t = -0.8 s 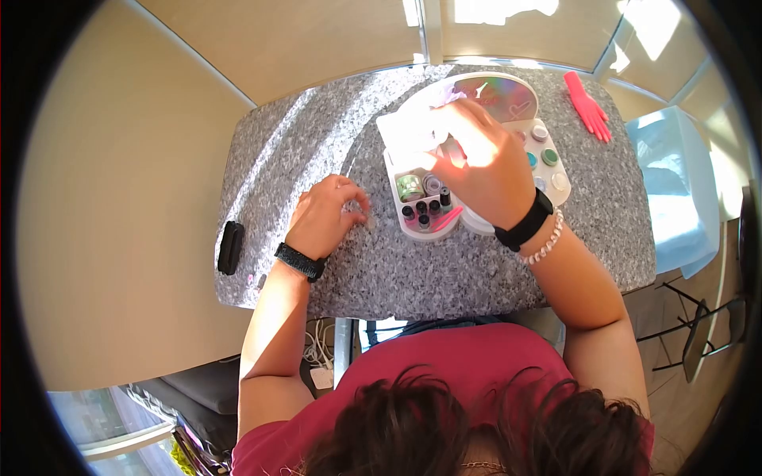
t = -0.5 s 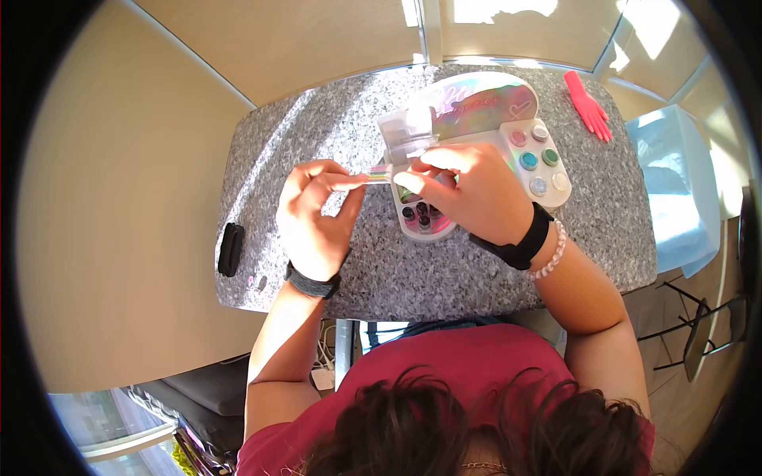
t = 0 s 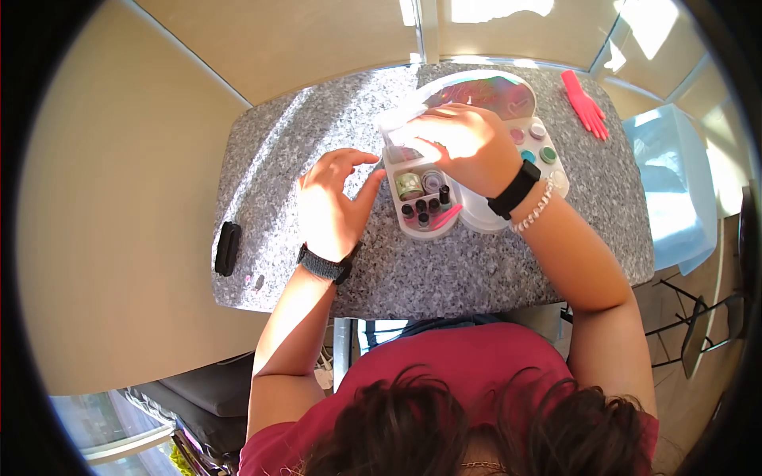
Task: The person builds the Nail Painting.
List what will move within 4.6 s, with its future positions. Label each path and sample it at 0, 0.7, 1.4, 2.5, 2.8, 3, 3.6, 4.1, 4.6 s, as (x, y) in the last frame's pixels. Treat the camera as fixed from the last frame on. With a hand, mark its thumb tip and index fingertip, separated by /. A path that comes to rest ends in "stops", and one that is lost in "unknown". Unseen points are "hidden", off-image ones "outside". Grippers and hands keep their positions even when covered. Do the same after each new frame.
pink practice hand: (585, 106) (585, 106) (579, 98) (475, 154) (477, 135) (475, 119) (481, 129) stops
white nail salon kit: (474, 155) (474, 155) (474, 155) (467, 158) (473, 138) (473, 119) stops
left hand: (375, 172)/(368, 160) (392, 167)/(372, 145) (388, 154)/(380, 131) (395, 172)/(389, 140) (390, 164)/(379, 133) (387, 159)/(382, 133) (352, 140)/(358, 135) (326, 135)/(336, 162) (325, 135)/(335, 161)
right hand: (420, 139)/(407, 131) (422, 157)/(420, 154) (574, 111)/(580, 92) (470, 188)/(486, 140) (467, 165)/(490, 126) (455, 145)/(492, 112) (576, 115)/(545, 105) (607, 128)/(596, 154) (602, 126)/(594, 156)

